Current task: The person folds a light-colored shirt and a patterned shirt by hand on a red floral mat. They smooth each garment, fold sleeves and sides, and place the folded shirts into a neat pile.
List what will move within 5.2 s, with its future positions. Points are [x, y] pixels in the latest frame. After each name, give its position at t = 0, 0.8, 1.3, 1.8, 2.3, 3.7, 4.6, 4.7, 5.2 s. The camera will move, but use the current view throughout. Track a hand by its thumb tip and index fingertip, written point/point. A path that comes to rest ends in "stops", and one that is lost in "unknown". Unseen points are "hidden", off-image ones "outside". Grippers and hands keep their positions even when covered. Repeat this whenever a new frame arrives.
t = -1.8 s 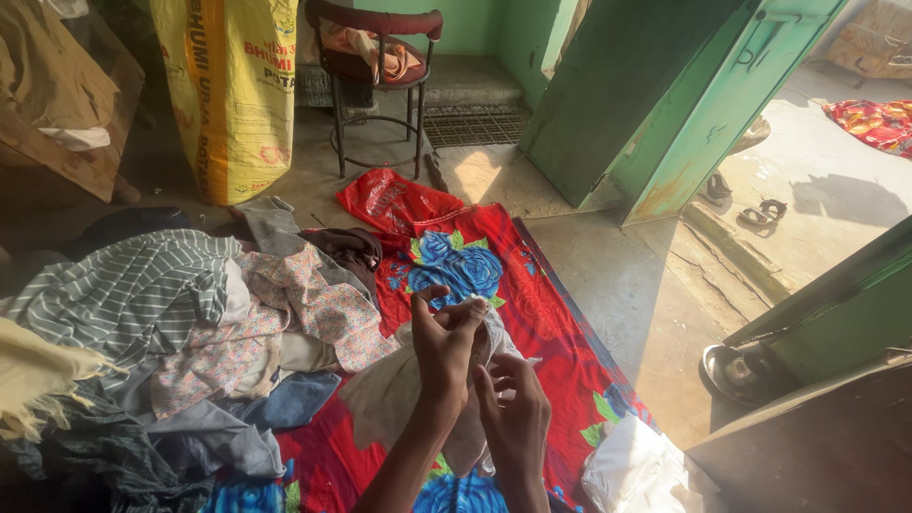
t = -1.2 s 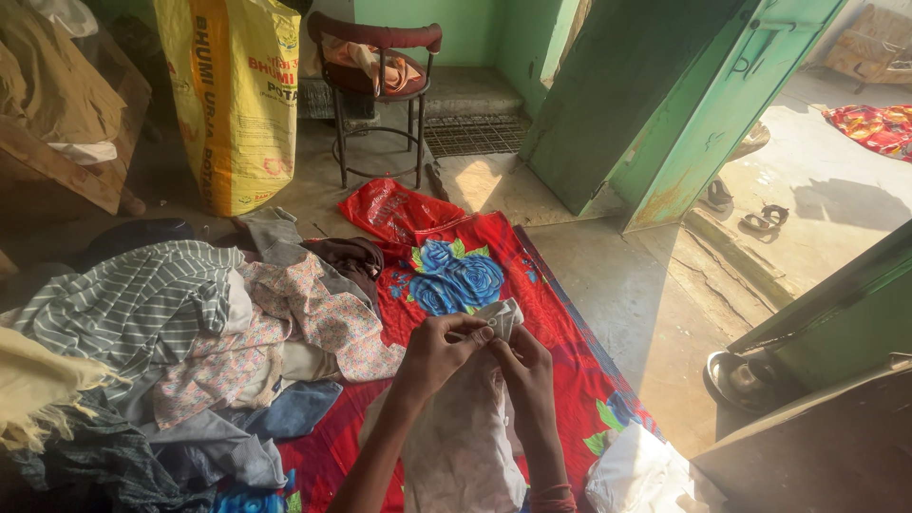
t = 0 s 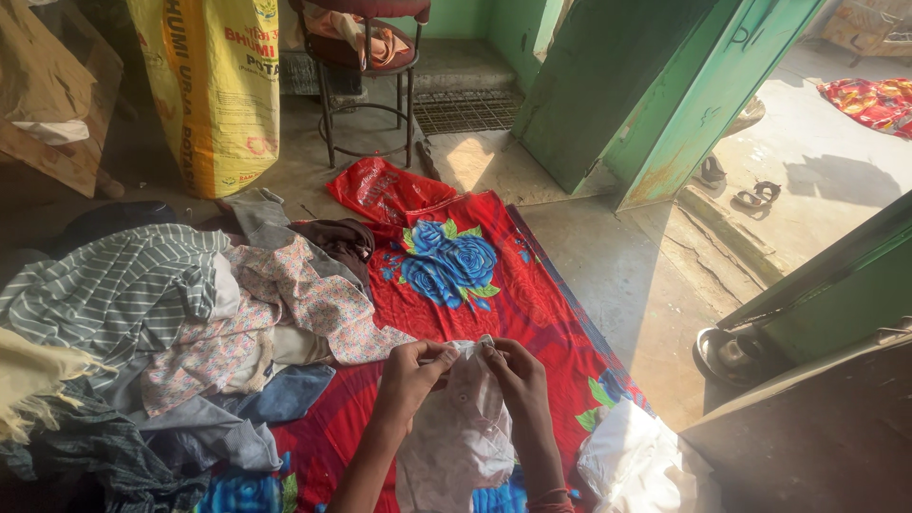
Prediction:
light grey-white shirt: [456, 430] [451, 433] [451, 452] [452, 452] [451, 424] [476, 432] [470, 414] [464, 413] [480, 427]
left hand: [454, 353]/[457, 354] [456, 349]/[450, 350] [468, 354]/[456, 360] [462, 345]/[456, 359] [451, 314]/[459, 326] [465, 394]/[462, 387] [464, 362]/[469, 327] [464, 351]/[466, 315] [486, 353]/[492, 352]
right hand: [488, 349]/[484, 346] [474, 361]/[471, 353] [468, 363]/[474, 357] [470, 356]/[477, 357] [459, 375]/[477, 365] [531, 361]/[524, 372] [520, 358]/[512, 355] [512, 362]/[505, 358] [533, 349]/[525, 346]

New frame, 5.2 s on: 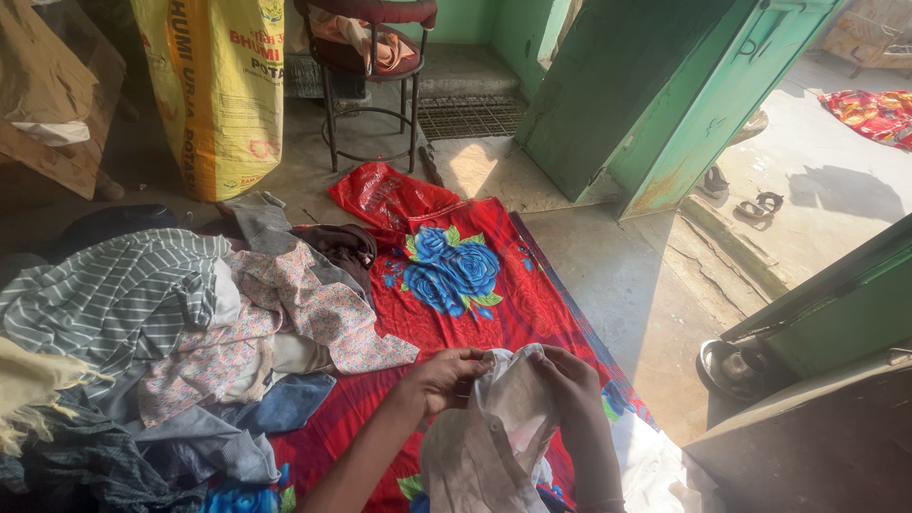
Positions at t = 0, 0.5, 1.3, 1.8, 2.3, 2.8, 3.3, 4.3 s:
light grey-white shirt: [484, 435] [471, 453] [470, 458] [464, 455] [449, 455] [452, 454] [440, 458] [454, 449]
left hand: [490, 360]/[495, 358] [497, 379]/[493, 363] [487, 376]/[470, 352] [481, 376]/[467, 337] [488, 367]/[486, 357] [492, 381]/[492, 368] [479, 399]/[475, 397] [485, 391]/[485, 380]
right hand: [539, 356]/[530, 353] [511, 370]/[516, 362] [494, 385]/[518, 343] [496, 383]/[520, 339] [480, 382]/[509, 329] [487, 387]/[493, 366] [484, 397]/[489, 388] [498, 383]/[495, 383]

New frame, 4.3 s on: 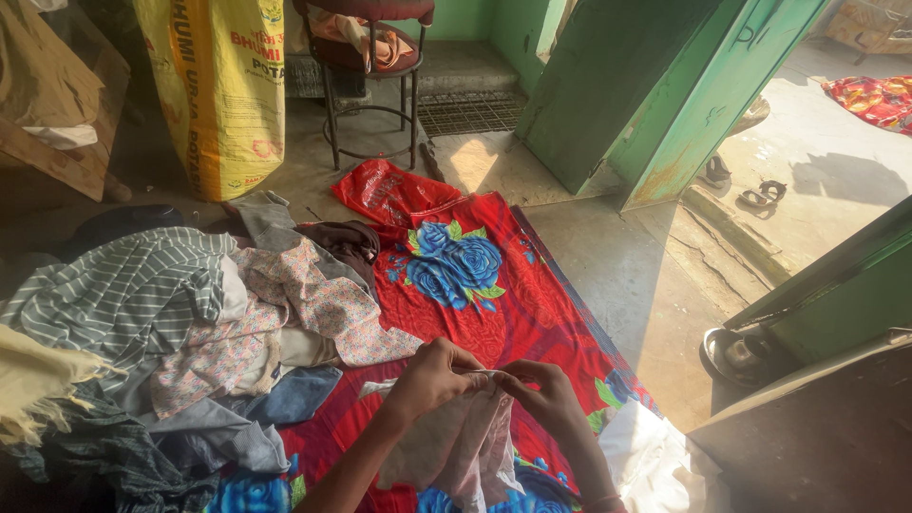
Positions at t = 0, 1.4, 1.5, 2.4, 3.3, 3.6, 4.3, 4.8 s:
light grey-white shirt: [456, 442] [456, 447] [455, 447] [460, 439] [462, 414] [479, 395] [479, 434] [467, 433]
left hand: [486, 384]/[485, 373] [491, 384]/[491, 370] [485, 384]/[487, 377] [486, 361]/[489, 358] [485, 350]/[480, 329] [468, 362]/[475, 366] [490, 374]/[481, 384] [464, 369]/[476, 371]
right hand: [498, 376]/[495, 376] [503, 370]/[497, 377] [499, 375]/[494, 379] [502, 369]/[495, 355] [495, 359]/[493, 344] [540, 324]/[537, 306] [509, 373]/[495, 375] [510, 371]/[495, 374]

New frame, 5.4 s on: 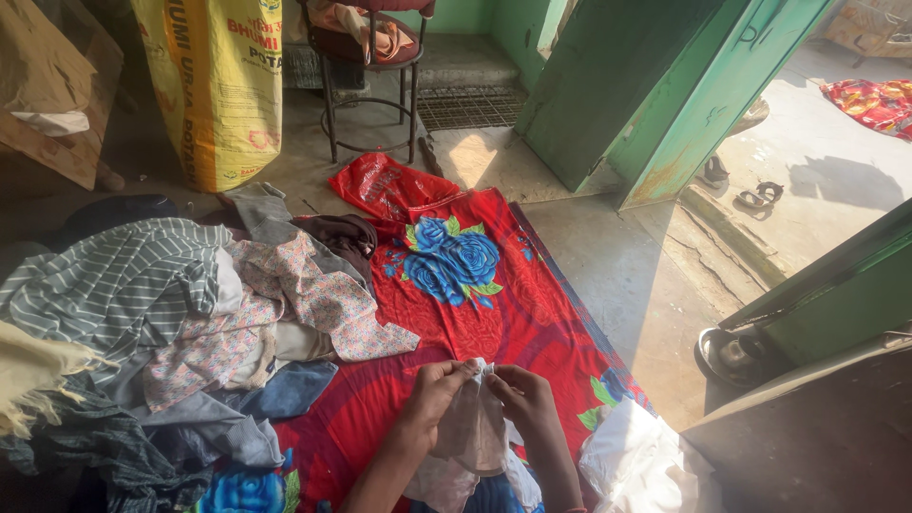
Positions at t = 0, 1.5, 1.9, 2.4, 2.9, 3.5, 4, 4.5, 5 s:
light grey-white shirt: [470, 435] [459, 449] [456, 451] [450, 451] [468, 432] [424, 364] [483, 347] [492, 290] [470, 310]
left hand: [472, 362]/[480, 373] [472, 369]/[478, 382] [481, 364]/[485, 377] [483, 368]/[483, 384] [482, 347]/[485, 368] [392, 235]/[409, 243] [421, 313]/[399, 322] [457, 278]/[455, 240] [413, 226]/[421, 226]
right hand: [489, 378]/[484, 376] [477, 379]/[488, 380] [484, 374]/[493, 375] [487, 379]/[497, 376] [518, 375]/[494, 382] [460, 363]/[454, 355] [523, 246]/[518, 232] [589, 237]/[580, 231] [575, 296]/[564, 297]

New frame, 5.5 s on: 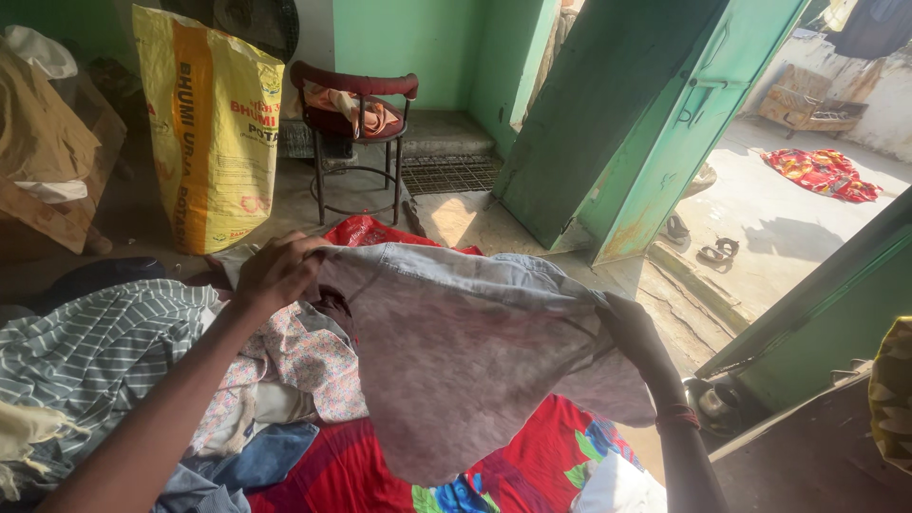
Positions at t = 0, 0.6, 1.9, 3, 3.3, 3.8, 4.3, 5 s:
light grey-white shirt: [463, 349] [523, 400] [501, 388] [482, 340] [498, 327] [476, 337] [468, 344] [486, 440]
left hand: [318, 254]/[322, 244] [499, 390]/[484, 373] [487, 290]/[442, 294] [444, 238]/[423, 247] [427, 300]/[422, 298] [400, 233]/[401, 228] [374, 289]/[349, 268] [277, 346]/[296, 334]
right hand: [599, 305]/[598, 294] [538, 339]/[525, 328] [588, 312]/[611, 330] [558, 272]/[575, 266] [565, 222]/[579, 217] [593, 299]/[592, 294] [622, 297]/[630, 309] [687, 411]/[680, 401]

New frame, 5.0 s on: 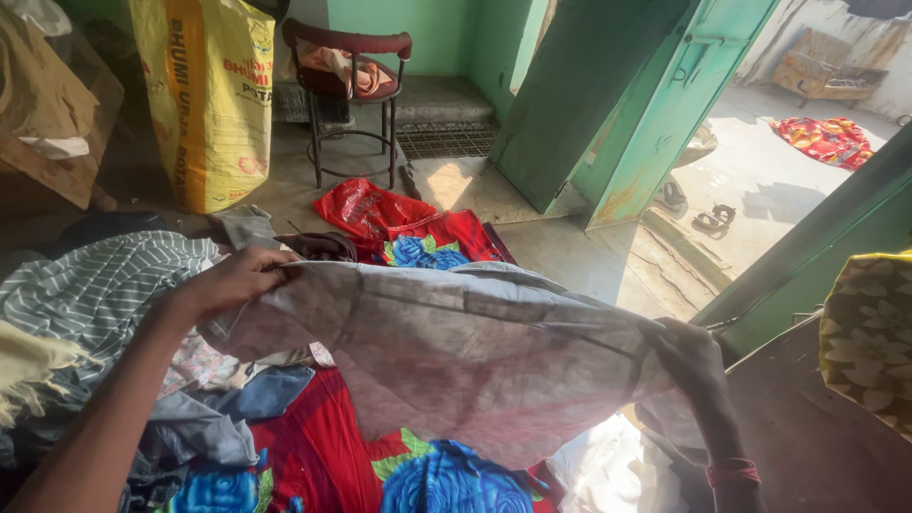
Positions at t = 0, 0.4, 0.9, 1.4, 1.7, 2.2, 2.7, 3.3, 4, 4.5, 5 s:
light grey-white shirt: [470, 356] [450, 377] [440, 360] [397, 381] [436, 419] [495, 423] [423, 437] [388, 456] [398, 483] [440, 478] [448, 473]
left hand: [280, 277]/[296, 269] [289, 261]/[279, 230] [406, 285]/[432, 293] [405, 268]/[377, 268] [422, 329]/[422, 318] [434, 340]/[436, 338] [436, 342]/[450, 335] [435, 353]/[440, 354] [435, 389]/[448, 372] [451, 408]/[441, 360] [437, 406]/[448, 369]
right hand: [652, 328]/[648, 321] [614, 319]/[604, 325] [527, 367]/[537, 339] [484, 369]/[481, 340] [479, 330]/[477, 311] [555, 337]/[543, 319] [533, 364]/[515, 338] [465, 377]/[455, 362] [464, 388]/[465, 368] [471, 383]/[472, 359] [478, 384]/[484, 356]

